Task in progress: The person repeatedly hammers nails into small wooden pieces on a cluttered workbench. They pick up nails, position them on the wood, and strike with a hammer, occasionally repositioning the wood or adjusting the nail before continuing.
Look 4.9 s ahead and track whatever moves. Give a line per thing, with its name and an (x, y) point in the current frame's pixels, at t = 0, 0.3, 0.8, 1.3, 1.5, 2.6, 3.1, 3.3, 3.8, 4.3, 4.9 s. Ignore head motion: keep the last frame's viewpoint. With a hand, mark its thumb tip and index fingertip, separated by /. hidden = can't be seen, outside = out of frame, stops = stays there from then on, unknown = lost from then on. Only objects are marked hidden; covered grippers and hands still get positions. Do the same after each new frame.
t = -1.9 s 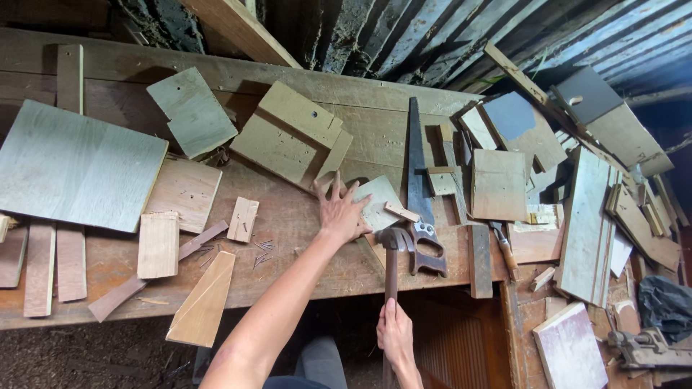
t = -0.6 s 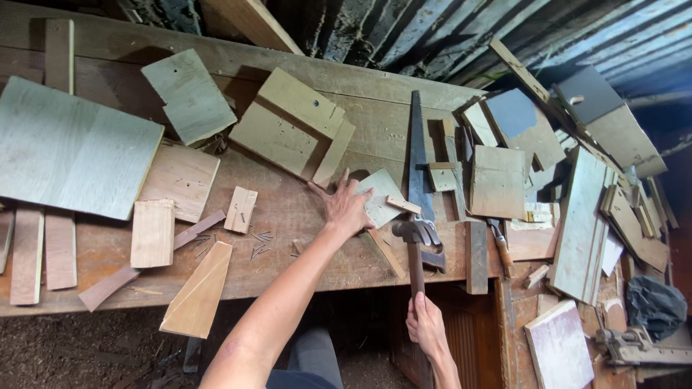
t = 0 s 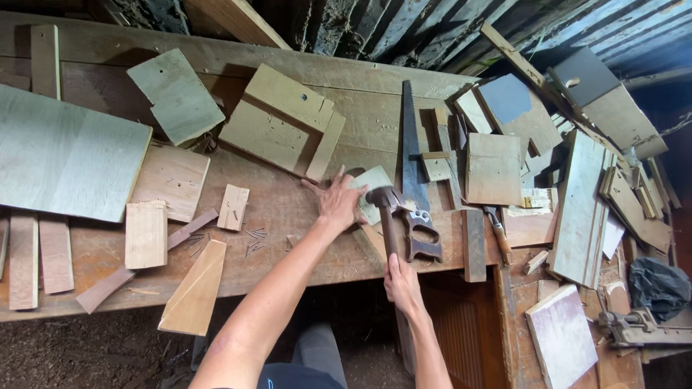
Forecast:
claw hammer with long wooden handle: (393, 257) (398, 278) (384, 268) (393, 257) (402, 280) (393, 264) (396, 269) (397, 278) (385, 262) (385, 267) (386, 272)
left hand: (361, 223)/(371, 192) (364, 225)/(367, 187) (360, 225)/(371, 189) (360, 221)/(373, 188) (361, 227)/(371, 192) (363, 221)/(368, 180) (358, 219)/(364, 177) (363, 221)/(360, 177) (368, 221)/(356, 181) (368, 226)/(351, 190) (358, 230)/(345, 196)
right hand: (396, 260)/(392, 282) (400, 286)/(392, 305) (384, 270)/(379, 292) (394, 261)/(386, 284) (402, 288)/(393, 309) (394, 266)/(386, 285) (397, 269)/(390, 288) (399, 284)/(389, 303) (386, 261)/(374, 277) (385, 267)/(371, 283) (385, 269)/(372, 286)

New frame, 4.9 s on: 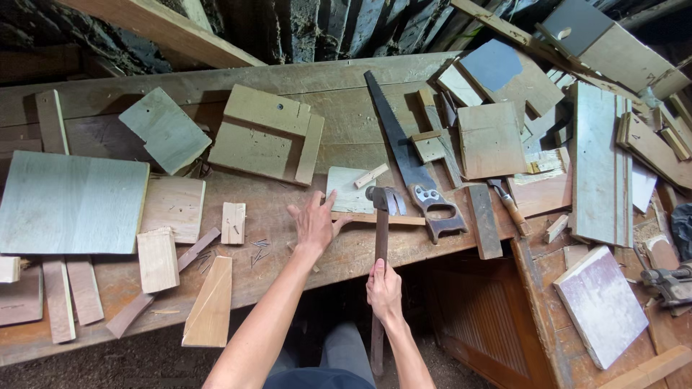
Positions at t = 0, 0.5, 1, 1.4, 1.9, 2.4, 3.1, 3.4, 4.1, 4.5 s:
claw hammer with long wooden handle: (381, 257) (374, 255) (374, 257) (370, 257) (373, 256) (371, 257) (369, 266) (382, 267) (302, 260) (287, 265)
small pale plywood square with attached wood strips: (351, 191) (343, 189) (345, 191) (346, 192) (345, 192) (344, 193) (341, 200) (344, 210) stops
left hand: (350, 221)/(333, 191) (349, 222)/(329, 192) (346, 226)/(329, 194) (346, 227)/(329, 196) (347, 226)/(329, 195) (345, 226)/(328, 195) (337, 237)/(327, 208) (323, 237)/(312, 219) (252, 275)/(248, 267) (255, 265)/(260, 259)
right hand: (379, 255)/(370, 273) (375, 259)/(370, 277) (372, 257)/(363, 274) (368, 259)/(361, 276) (372, 257)/(365, 277) (370, 256)/(365, 271) (369, 270)/(365, 289) (381, 270)/(381, 289) (292, 270)/(309, 276) (275, 272)/(294, 281)

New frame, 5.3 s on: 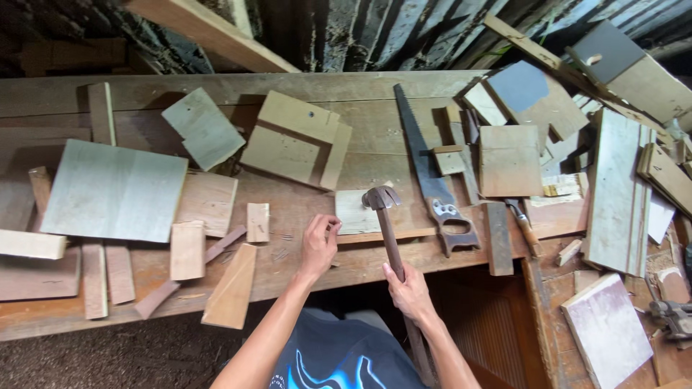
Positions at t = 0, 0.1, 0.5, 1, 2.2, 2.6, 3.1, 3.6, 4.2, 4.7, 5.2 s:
claw hammer with long wooden handle: (395, 259) (405, 259) (422, 269) (422, 262) (403, 259) (405, 260) (413, 255) (418, 255) (416, 259) (407, 270) (398, 269)
small pale plywood square with attached wood strips: (358, 213) (358, 213) (358, 213) (358, 213) (358, 213) (358, 213) (358, 213) (371, 207) (360, 218) stops
small metal nail: (334, 225) (343, 217) (354, 223) (362, 209) (367, 211) (369, 210) (361, 205) hidden hidden hidden hidden
left hand: (338, 225)/(338, 222) (349, 216)/(347, 213) (360, 212)/(356, 209) (364, 208)/(362, 203) (367, 211)/(364, 207) (369, 211)/(366, 207) (362, 207)/(358, 204) (361, 208)/(360, 200) (366, 226)/(364, 223) stops
right hand: (384, 263)/(391, 277) (394, 263)/(401, 278) (414, 269)/(420, 282) (411, 267)/(418, 280) (404, 263)/(403, 284) (408, 262)/(405, 282) (416, 261)/(410, 280) (422, 260)/(415, 279) (420, 264)/(414, 283) (410, 274)/(410, 294) (402, 276)/(405, 293)

